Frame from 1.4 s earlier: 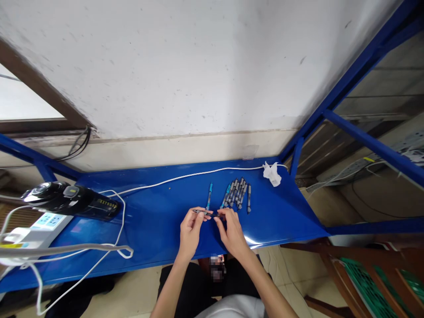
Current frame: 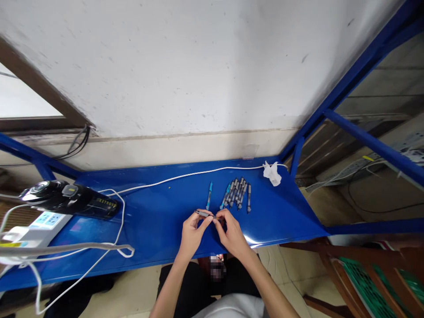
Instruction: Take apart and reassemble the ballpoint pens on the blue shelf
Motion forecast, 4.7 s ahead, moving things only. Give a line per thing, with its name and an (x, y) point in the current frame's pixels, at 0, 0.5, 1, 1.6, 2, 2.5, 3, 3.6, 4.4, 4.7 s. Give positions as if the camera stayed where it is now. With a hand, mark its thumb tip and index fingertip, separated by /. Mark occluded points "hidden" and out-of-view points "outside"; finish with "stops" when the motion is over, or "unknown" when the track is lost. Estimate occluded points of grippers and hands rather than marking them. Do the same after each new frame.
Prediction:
right hand: (217, 220)/(216, 220) (216, 220)/(215, 220) (217, 221)/(212, 223) (217, 221)/(212, 223) (217, 220)/(212, 224) (214, 222)/(213, 221) (217, 220)/(214, 227) (216, 222)/(215, 226) stops

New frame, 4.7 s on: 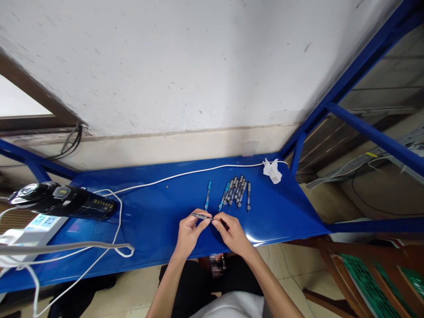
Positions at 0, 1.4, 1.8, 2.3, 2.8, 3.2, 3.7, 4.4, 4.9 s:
grey ballpoint pen: (211, 219) (204, 214) (198, 211) (201, 212) (199, 213) (200, 213) (209, 216) (210, 219) (210, 220)
left hand: (210, 219)/(210, 217) (201, 212)/(203, 212) (189, 207)/(191, 206) (195, 210)/(197, 208) (189, 208)/(193, 207) (192, 209)/(195, 206) (208, 217)/(208, 214) (211, 220)/(211, 218) (210, 222)/(211, 220)
right hand: (214, 221)/(215, 229) (214, 221)/(211, 223) (216, 219)/(208, 214) (214, 220)/(209, 216) (219, 217)/(216, 220) (219, 217)/(217, 220) (214, 220)/(212, 216) (214, 223)/(212, 223) (214, 221)/(212, 227)

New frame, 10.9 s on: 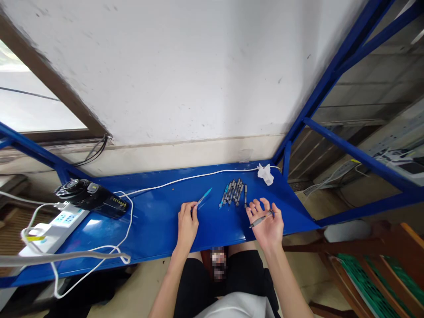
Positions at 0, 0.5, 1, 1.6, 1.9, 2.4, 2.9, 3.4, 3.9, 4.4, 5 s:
grey ballpoint pen: (262, 218) (260, 193) (249, 194) stops
blue ballpoint pen: (201, 200) (183, 194) (185, 194) (184, 201) (188, 207) (208, 210) (212, 211) (208, 215) stops
left hand: (195, 206)/(198, 204) (182, 205)/(183, 201) (186, 204)/(188, 199) (193, 206)/(191, 205) (196, 207)/(195, 206) (213, 215)/(215, 219) (201, 209)/(204, 206) (193, 207)/(200, 202) (197, 208)/(200, 209) (200, 209)/(200, 206) (201, 208)/(199, 211)
right hand: (272, 201)/(266, 204) (258, 201)/(254, 196) (243, 206)/(244, 194) (242, 206)/(246, 190) (240, 210)/(240, 195) (216, 219)/(210, 211) (218, 218)/(212, 220) (214, 222)/(210, 227) (216, 219)/(210, 221) (216, 218)/(213, 215) (216, 218)/(209, 217)

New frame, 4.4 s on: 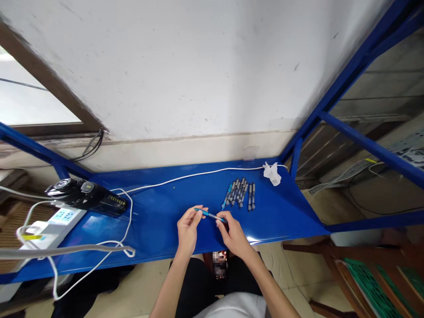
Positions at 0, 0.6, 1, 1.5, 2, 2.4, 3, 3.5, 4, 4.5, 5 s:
blue ballpoint pen: (211, 216) (211, 216) (213, 215) (212, 215) (205, 211) (203, 210) (203, 210) (214, 215) stops
left hand: (201, 211)/(201, 207) (203, 210)/(201, 213) (209, 215)/(209, 213) (209, 214)/(207, 215) (201, 209)/(200, 209) (196, 208)/(196, 208) (196, 208)/(196, 207) (212, 215)/(210, 212) (213, 217)/(213, 215) stops
right hand: (218, 221)/(215, 217) (218, 221)/(211, 220) (219, 221)/(218, 222) (219, 221)/(217, 223) (225, 220)/(214, 211) (227, 218)/(216, 210) (223, 217)/(219, 210) (221, 219)/(217, 217) stops

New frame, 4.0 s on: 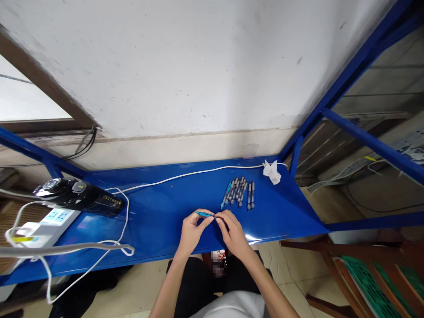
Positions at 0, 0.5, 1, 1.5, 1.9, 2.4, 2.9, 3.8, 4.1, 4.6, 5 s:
blue ballpoint pen: (213, 216) (213, 217) (213, 217) (213, 217) (213, 218) (213, 217) (213, 217) (254, 209) (264, 211) (268, 212) (270, 203)
left hand: (212, 217)/(211, 215) (213, 217)/(213, 217) (212, 217)/(213, 216) (212, 217)/(212, 216) (212, 217)/(213, 216) (211, 217)/(212, 216) (210, 216)/(211, 216) (204, 211)/(210, 215) stops
right hand: (219, 220)/(213, 218) (218, 221)/(216, 219) (219, 220)/(215, 220) (219, 220)/(213, 220) (218, 220)/(215, 218) (218, 220)/(213, 224) (216, 222)/(214, 222) (271, 195)/(262, 209) (279, 199)/(276, 215) (286, 199)/(282, 216) (274, 199)/(263, 198)

